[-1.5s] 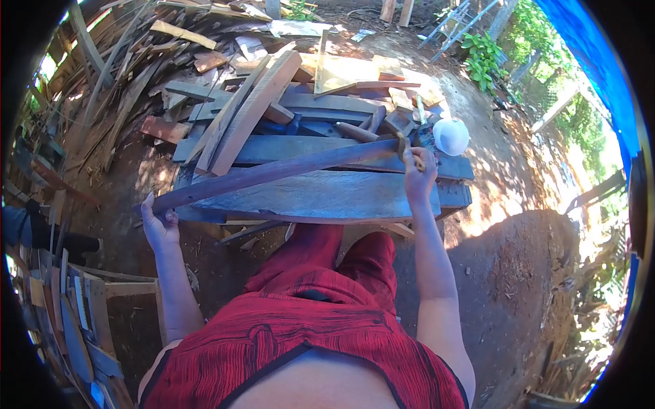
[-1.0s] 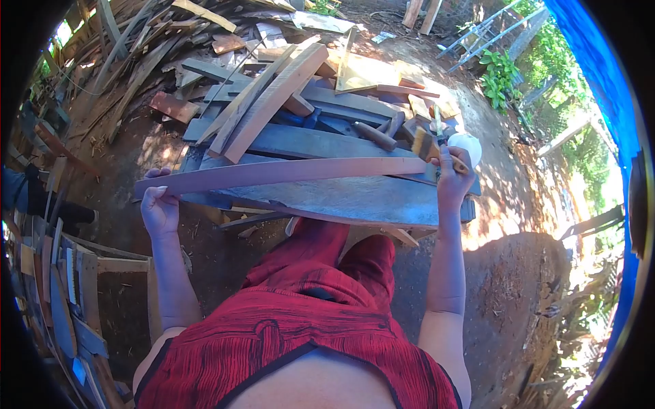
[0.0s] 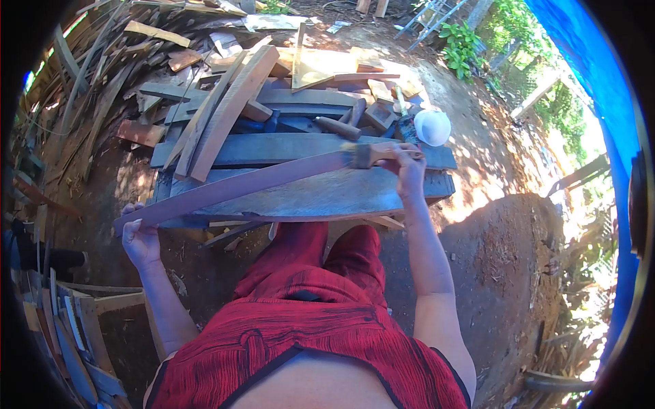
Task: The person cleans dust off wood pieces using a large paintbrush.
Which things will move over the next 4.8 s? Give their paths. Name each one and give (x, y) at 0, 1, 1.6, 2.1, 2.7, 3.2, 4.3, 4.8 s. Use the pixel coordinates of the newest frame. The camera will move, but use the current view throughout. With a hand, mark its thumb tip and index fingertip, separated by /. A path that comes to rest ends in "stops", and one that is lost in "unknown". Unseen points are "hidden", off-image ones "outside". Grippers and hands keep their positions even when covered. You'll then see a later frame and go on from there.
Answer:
long reddish-brown wooden slat: (266, 177) (268, 175) (263, 177) (266, 176) (269, 174) (268, 174) (285, 166) (292, 156)
large wooden-handled paintbrush: (377, 154) (390, 148) (306, 171) (423, 145) (382, 155) (369, 164) (381, 169) (393, 170)
left hand: (137, 222)/(130, 205) (135, 229)/(125, 204) (134, 232)/(121, 207) (135, 234)/(121, 209) (135, 231)/(122, 206) (136, 223)/(129, 204) (132, 212)/(130, 196) (88, 198)/(114, 172)
right hand: (394, 145)/(392, 147) (386, 147)/(391, 143) (326, 160)/(323, 161) (430, 137)/(429, 140) (399, 147)/(396, 149) (365, 168)/(371, 165) (384, 172)/(387, 170) (377, 168)/(379, 160)

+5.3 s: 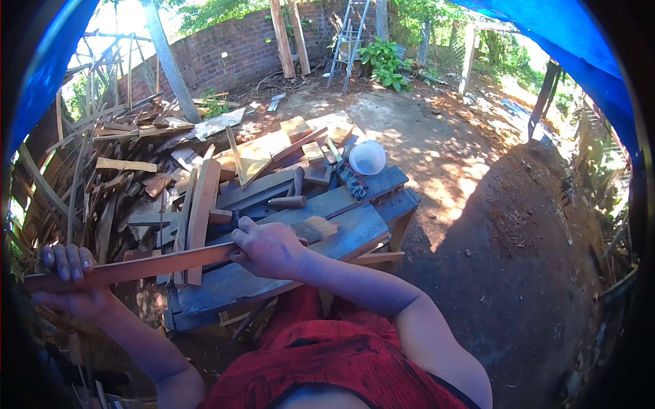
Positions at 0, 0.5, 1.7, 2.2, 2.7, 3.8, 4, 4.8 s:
long reddish-brown wooden slat: (210, 255) (263, 93) (247, 275) (250, 272) (252, 270) (254, 273) (251, 277) (246, 279)
large wooden-handled paintbrush: (294, 235) (269, 173) (322, 216) (286, 239) (342, 189) (336, 200) (337, 199) (289, 244)
left hand: (46, 311)/(51, 255) (253, 251)/(226, 212) (212, 325)/(203, 299) (211, 325)/(202, 298) (212, 323)/(203, 296) (216, 328)/(207, 301) (217, 326)/(210, 304) (209, 320)/(214, 306)
right hand: (237, 259)/(240, 236) (233, 185)/(243, 174) (333, 195)/(331, 199) (288, 226)/(289, 226) (339, 184)/(342, 185) (338, 193)/(338, 194) (339, 196)/(340, 196) (300, 236)/(298, 235)

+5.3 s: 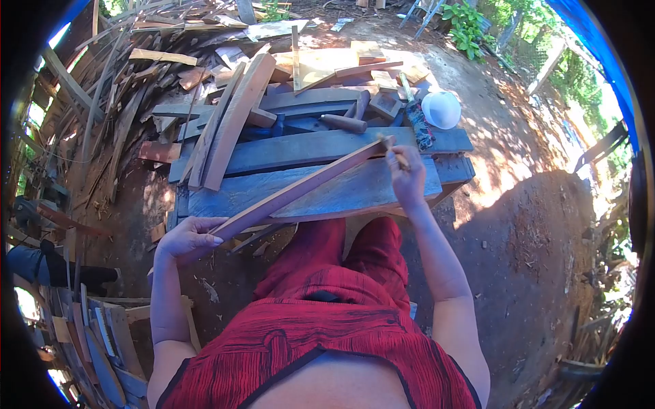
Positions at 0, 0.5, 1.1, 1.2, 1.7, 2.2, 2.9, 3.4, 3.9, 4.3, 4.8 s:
long reddish-brown wooden slat: (281, 197) (271, 193) (273, 188) (274, 188) (273, 189) (285, 205) (283, 211) (281, 210) (277, 209) (274, 207) (275, 199)
large wooden-handled paintbrush: (393, 151) (326, 182) (389, 145) (368, 153) (339, 161) (416, 145) (310, 206) (358, 158) (369, 157) (294, 213) (399, 137)
left hand: (221, 244)/(229, 223) (216, 243)/(205, 213) (208, 234)/(201, 210) (208, 233)/(200, 209) (208, 235)/(201, 213) (222, 252)/(225, 230) (214, 248)/(230, 258) (216, 245)/(229, 256) (214, 241)/(229, 246) (214, 236)/(226, 243) (219, 241)/(215, 230)
right hand: (391, 154)/(395, 150) (342, 170)/(337, 172) (384, 143)/(389, 140) (362, 155)/(366, 149) (357, 148)/(354, 149) (427, 141)/(426, 141) (313, 214)/(314, 206) (375, 151)/(372, 150) (373, 157)/(375, 155) (308, 211)/(307, 208) (401, 135)/(404, 134)

